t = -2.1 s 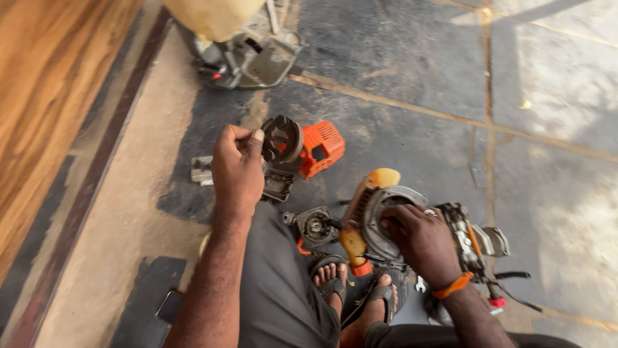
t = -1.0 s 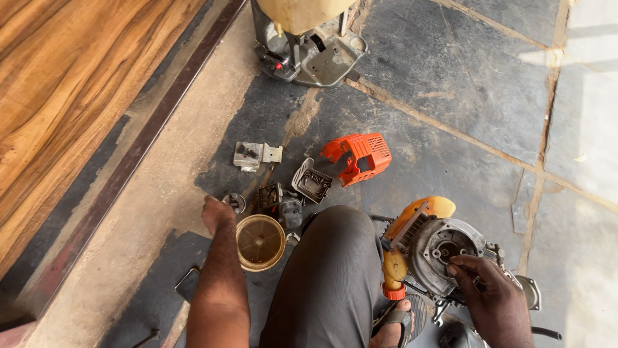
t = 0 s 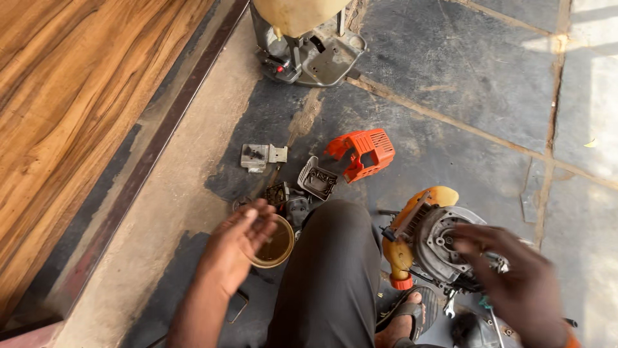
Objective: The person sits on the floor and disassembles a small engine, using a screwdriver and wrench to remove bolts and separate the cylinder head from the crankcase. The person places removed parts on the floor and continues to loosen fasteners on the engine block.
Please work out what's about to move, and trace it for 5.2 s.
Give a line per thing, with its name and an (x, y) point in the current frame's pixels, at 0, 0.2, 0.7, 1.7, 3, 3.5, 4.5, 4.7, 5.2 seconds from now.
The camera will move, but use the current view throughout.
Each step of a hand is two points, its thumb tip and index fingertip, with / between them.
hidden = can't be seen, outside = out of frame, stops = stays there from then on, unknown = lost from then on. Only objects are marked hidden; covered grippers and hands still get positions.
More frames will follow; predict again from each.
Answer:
teal T-handle wrench: (486, 303) (486, 303) (486, 303) (486, 303) (503, 290) (500, 287) (468, 293) (469, 292) (471, 302)
left hand: (253, 211)/(264, 205) (214, 212)/(216, 209) (235, 200)/(227, 196) (425, 189)/(400, 192) (437, 208)/(420, 201) (427, 202)/(415, 193) stops
right hand: (467, 257)/(465, 239) (548, 258)/(554, 255) (540, 280)/(530, 274) (529, 288)/(512, 278) (508, 288)/(487, 290) (502, 285)/(484, 281) (477, 286)/(458, 284) (459, 290)/(455, 291) (473, 297)/(457, 294)

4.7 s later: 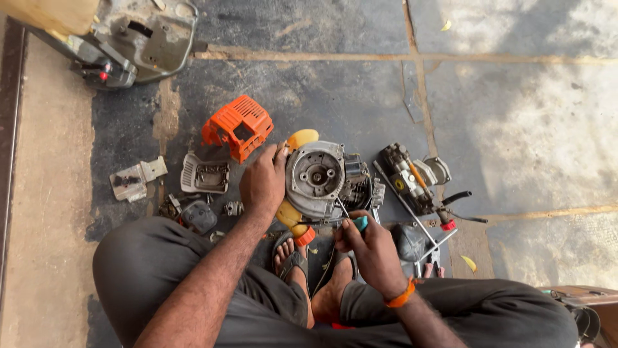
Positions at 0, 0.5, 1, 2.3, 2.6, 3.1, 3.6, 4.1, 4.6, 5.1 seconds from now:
small engine block with yellow fuel tank: (316, 180) (322, 179) (318, 176) (339, 184) (339, 183) (339, 183) (340, 183) (336, 184) (334, 182) (333, 173)
teal T-handle wrench: (354, 220) (358, 229) (399, 246) (362, 187) (359, 191) (366, 186) (362, 185) (352, 184) (351, 182) (353, 177)
left hand: (285, 153)/(280, 155) (288, 152)/(282, 150) (285, 148)/(281, 149) (318, 156)/(305, 143) (317, 155)/(305, 142) (317, 155)/(305, 141) (317, 158)/(305, 144) (320, 215)/(296, 155) (312, 209)/(306, 151) (315, 210)/(306, 155)
right hand: (347, 222)/(348, 223) (360, 222)/(350, 225) (399, 243)/(388, 245) (355, 187)/(368, 190) (350, 189)/(363, 193) (359, 181)/(374, 188) (355, 185)/(371, 170) (341, 181)/(362, 189) (337, 172)/(362, 190) (331, 170)/(360, 189)

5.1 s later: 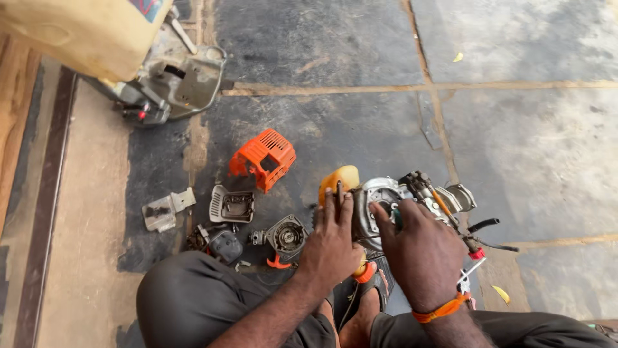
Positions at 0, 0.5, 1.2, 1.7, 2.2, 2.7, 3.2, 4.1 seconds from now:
small engine block with yellow fuel tank: (369, 209) (371, 213) (374, 211) (378, 212) (384, 221) stops
teal T-handle wrench: (395, 216) (389, 228) (390, 223) (393, 245) (398, 241) (407, 250) (397, 247) (401, 251)
left hand: (350, 245)/(340, 191) (354, 248)/(343, 196) (350, 248)/(347, 195) (345, 242)/(354, 194) (345, 250)/(355, 201) (375, 258)/(384, 240) (387, 261)/(374, 232) (376, 255)/(380, 244)
right hand: (371, 209)/(401, 227) (377, 217)/(396, 236) (382, 229)/(388, 227) (375, 260)/(384, 214) (384, 272)/(389, 255) (414, 255)/(400, 241) (417, 247)/(412, 235) (448, 248)/(408, 240)

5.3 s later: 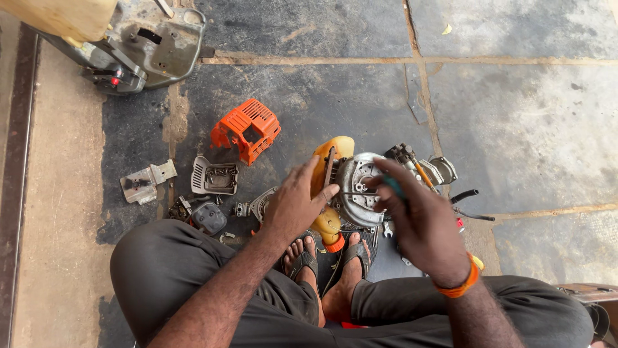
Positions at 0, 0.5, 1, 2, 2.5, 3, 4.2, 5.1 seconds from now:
small engine block with yellow fuel tank: (358, 189) (361, 188) (359, 186) (359, 186) (357, 186) (358, 182) (364, 183) (378, 193)
teal T-handle wrench: (388, 187) (400, 136) (386, 131) (370, 119) (377, 118) (363, 111) (397, 126) (436, 152)
left hand: (336, 187)/(311, 157) (331, 186)/(315, 155) (330, 180)/(315, 154) (332, 179)/(315, 153) (331, 177)/(315, 153) (330, 181)/(318, 154) (334, 178)/(322, 146) (352, 189)/(330, 155)
right hand: (380, 193)/(380, 161) (394, 128)/(394, 118) (386, 129)/(388, 119) (366, 125)/(384, 135) (364, 121)/(389, 142) (373, 120)/(383, 129) (374, 142)/(394, 110) (410, 165)/(424, 124)

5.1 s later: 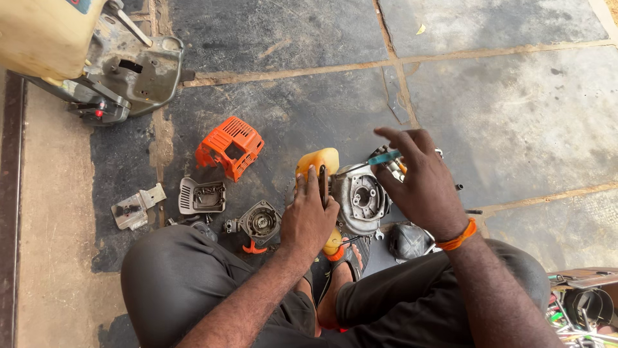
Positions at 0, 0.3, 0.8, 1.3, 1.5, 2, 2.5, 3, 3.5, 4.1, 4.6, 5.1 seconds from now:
small engine block with yellow fuel tank: (355, 199) (335, 190) (327, 192) (318, 190) (322, 190) (322, 191) (321, 190) (327, 189) (334, 187) stops
teal T-handle wrench: (381, 159) (313, 136) (313, 136) (303, 130) (302, 143) (314, 113) (277, 78) stops
left hand: (328, 198)/(304, 166) (303, 183)/(288, 158) (292, 190)/(277, 165) (291, 181)/(286, 150) (293, 183)/(298, 159) (287, 180)/(292, 160) (293, 171)/(297, 161) (300, 170)/(305, 163) (311, 178)/(305, 169) stops
right hand: (373, 170)/(381, 130) (375, 159)/(391, 125) (329, 151)/(336, 124) (296, 161)/(298, 146) (310, 154)/(295, 131) (291, 151)/(302, 136) (323, 169)/(336, 143) (325, 190)/(338, 145) (334, 189)/(335, 145) (337, 191)/(339, 150) stops

